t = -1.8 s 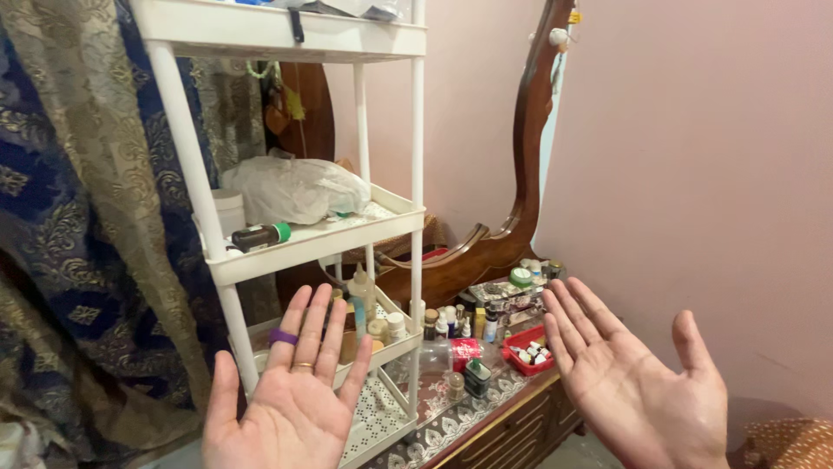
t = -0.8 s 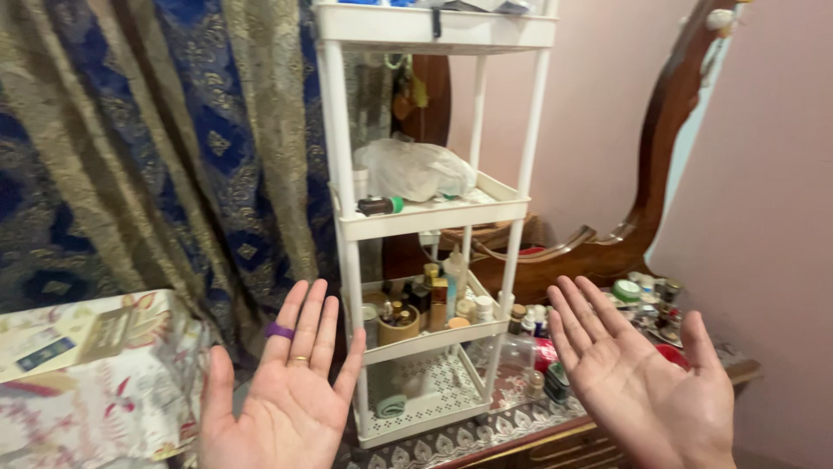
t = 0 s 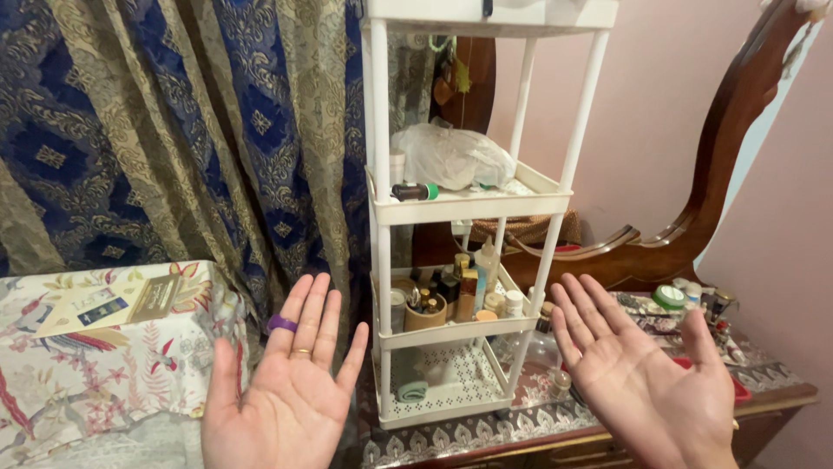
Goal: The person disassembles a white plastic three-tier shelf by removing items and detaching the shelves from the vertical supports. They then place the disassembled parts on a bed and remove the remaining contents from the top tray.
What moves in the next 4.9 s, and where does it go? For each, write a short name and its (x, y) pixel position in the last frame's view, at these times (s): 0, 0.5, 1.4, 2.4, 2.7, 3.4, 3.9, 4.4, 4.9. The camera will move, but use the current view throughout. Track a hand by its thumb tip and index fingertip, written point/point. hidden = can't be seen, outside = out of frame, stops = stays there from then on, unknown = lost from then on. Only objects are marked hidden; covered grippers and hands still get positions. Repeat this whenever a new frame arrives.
left hand: (217, 333)/(312, 279) (262, 377)/(344, 331) (295, 392)/(366, 354) (286, 247)/(348, 203) (291, 191)/(358, 145) (289, 172)/(362, 130) (279, 250)/(354, 214) (314, 370)/(385, 338) (308, 423)/(369, 386)
right hand: (695, 298)/(575, 277) (653, 341)/(556, 323) (628, 357)/(542, 344) (669, 246)/(585, 229) (699, 193)/(604, 179) (694, 194)/(610, 178) (669, 259)/(589, 241) (647, 356)/(582, 332) (625, 398)/(576, 371)

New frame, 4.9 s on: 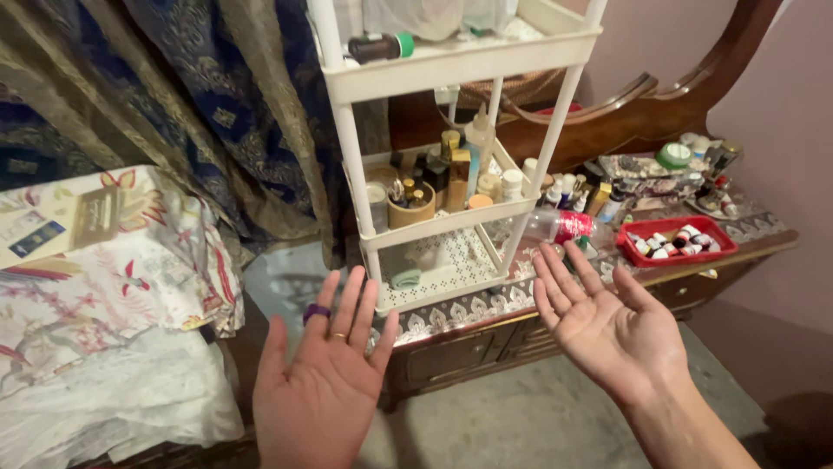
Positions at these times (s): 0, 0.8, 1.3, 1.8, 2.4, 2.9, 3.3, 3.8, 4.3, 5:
white plastic tiered shelf rack: (449, 91) (449, 91) (449, 91) (421, 70) (423, 69) (425, 76) (422, 74) (422, 68) stops
left hand: (273, 316)/(338, 273) (298, 245)/(335, 219) (559, 120)/(521, 43) (608, 37)/outside (601, 46)/outside (558, 65)/outside (588, 52)/outside (544, 79)/outside (574, 58)/outside (548, 77)/(550, 38)
right hand: (612, 264)/(563, 240) (591, 230)/(553, 212) (652, 11)/outside outside outside outside outside outside outside outside

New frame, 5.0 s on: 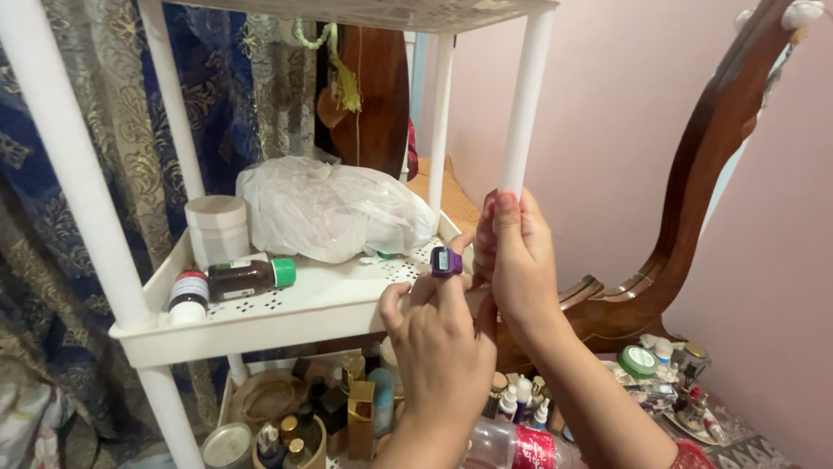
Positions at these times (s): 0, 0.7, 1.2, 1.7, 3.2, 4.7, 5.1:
white plastic tiered shelf rack: (315, 302) (320, 300) (287, 333) (286, 403) outside (220, 377) (287, 356)
left hand: (468, 326)/(465, 282) (461, 326)/(464, 263) (133, 415)/(45, 378) (113, 425)/outside outside outside/(222, 432) (458, 369)/(460, 330)
right hand: (508, 193)/(490, 218) (514, 195)/(490, 205) (429, 281)/(458, 235) outside outside (522, 257)/(497, 238) (508, 221)/(481, 236)

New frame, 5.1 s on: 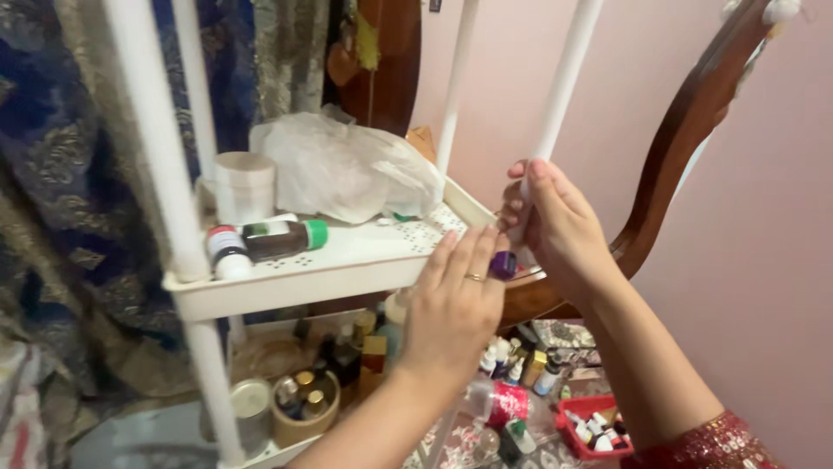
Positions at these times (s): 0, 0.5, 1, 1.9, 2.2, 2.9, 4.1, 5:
white plastic tiered shelf rack: (354, 267) (351, 252) (356, 257) (394, 261) (403, 259) (399, 282) stops
white plastic bag with contents: (346, 171) (346, 171) (346, 171) (346, 171) (346, 171) (346, 171) (414, 126) (648, 374)
left hand: (490, 287)/(494, 254) (490, 265)/(490, 257) (489, 274)/(488, 270) (465, 210)/(444, 165) (499, 184)/(475, 156) (436, 207)/(461, 156) (186, 262)/(213, 255) (712, 432)/(574, 322)
right hand: (539, 162)/(511, 177) (502, 145)/(544, 181) (508, 135)/(550, 170) (497, 143)/(472, 147) (479, 137)/(463, 148) (495, 131)/(471, 132) (477, 126)/(470, 111) (743, 382)/(683, 346)

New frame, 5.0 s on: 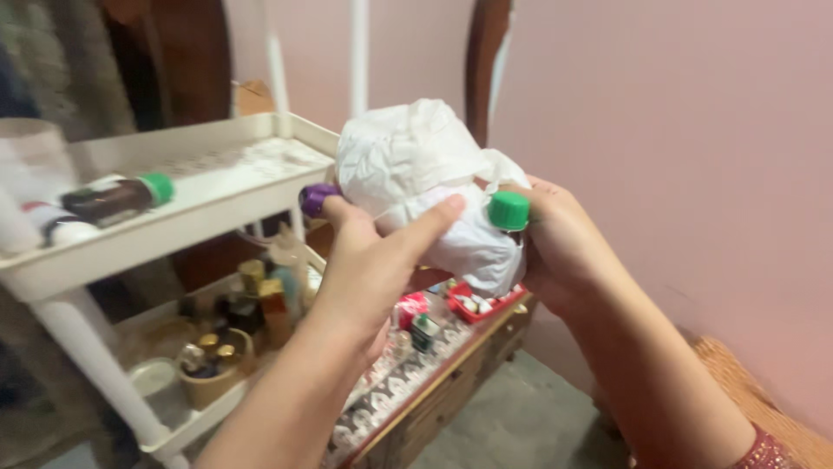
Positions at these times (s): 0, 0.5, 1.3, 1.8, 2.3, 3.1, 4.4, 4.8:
white plastic bag with contents: (427, 189) (545, 286) (544, 329) (506, 324) (518, 316) (536, 293) (567, 339) (567, 339)
left hand: (451, 200)/(388, 180) (556, 296)/(483, 253) (553, 356)/(489, 302) (513, 366)/(468, 319) (495, 369)/(490, 309) (443, 277)/(450, 270) (234, 322)/(251, 306) outside
right hand: (496, 189)/(467, 181) (629, 308)/(570, 290) (576, 382)/(580, 364) (525, 378)/(509, 369) (500, 359)/(497, 357) (537, 278)/(534, 293) (463, 167)/(494, 138) (193, 218)/(160, 178)

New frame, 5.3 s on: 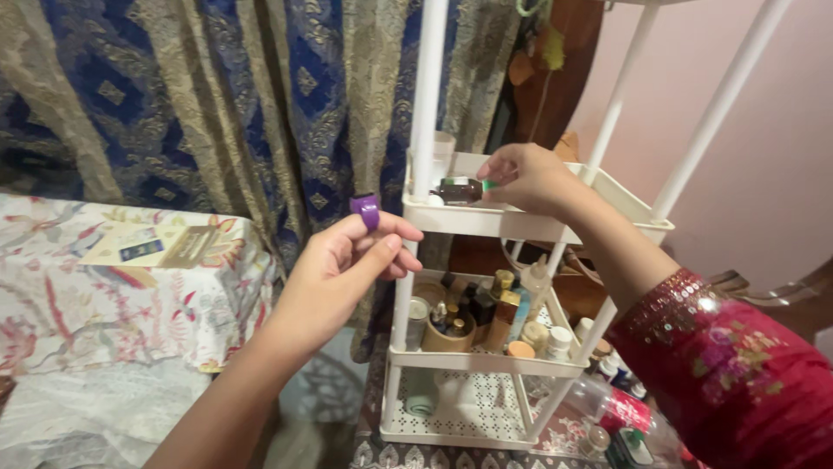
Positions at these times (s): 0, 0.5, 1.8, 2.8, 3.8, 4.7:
brown bottle with green cap: (462, 190) (616, 168) (568, 437) (577, 433) stops
small dark bottle with white cap: (433, 197) (433, 197) (433, 197) (433, 197) (536, 149) (606, 454)
left hand: (394, 240)/(414, 238) (432, 234)/(447, 217) (428, 287)/(443, 285) (338, 184)/(379, 214) (327, 176)/(379, 237) (476, 308)/(500, 323)
right hand: (485, 200)/(485, 178) (646, 141)/(644, 118) (562, 440)/(570, 428) (519, 181)/(506, 175) (559, 139)/(559, 125) (608, 447)/(617, 439)

